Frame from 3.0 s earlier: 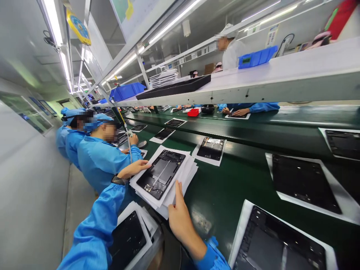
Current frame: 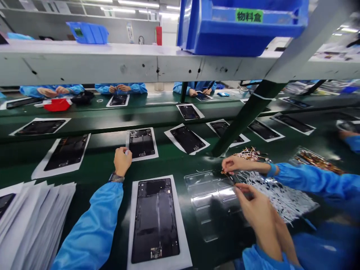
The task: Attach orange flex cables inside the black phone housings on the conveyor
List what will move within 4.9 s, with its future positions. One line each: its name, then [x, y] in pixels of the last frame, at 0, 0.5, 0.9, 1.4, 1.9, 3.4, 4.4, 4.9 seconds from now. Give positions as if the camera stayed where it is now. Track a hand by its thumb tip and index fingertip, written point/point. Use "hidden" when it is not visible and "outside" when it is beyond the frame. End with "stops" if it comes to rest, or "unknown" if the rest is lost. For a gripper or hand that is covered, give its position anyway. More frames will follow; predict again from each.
orange flex cable: hidden [213, 179] [213, 175] [161, 191] [152, 192] [144, 193] stops
black housing on white sheet: [141, 143] [131, 145] stops
left hand: [129, 152]/[129, 151] [141, 174]/[143, 174] [145, 176]/[147, 177] [166, 199]/[163, 189] [153, 202]/[154, 199] [139, 209]/[146, 205] [144, 215]/[146, 210] [139, 219]/[146, 211]
right hand: [236, 180]/[233, 181] [221, 179]/[217, 174] [208, 176]/[209, 176] [159, 185]/[163, 183] [144, 184]/[153, 184] [144, 186]/[147, 180] [148, 183]/[148, 179] [154, 202]/[156, 203]

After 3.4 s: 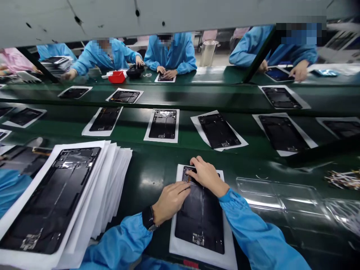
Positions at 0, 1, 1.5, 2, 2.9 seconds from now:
left hand: [186, 194]/[192, 192] [190, 200]/[191, 196] [184, 202]/[191, 197] [180, 206]/[183, 176] [181, 211]/[183, 179]
right hand: [189, 171]/[192, 166] [193, 170]/[194, 166] [203, 193]/[205, 195] [187, 199]/[185, 202] [187, 199]/[187, 202]

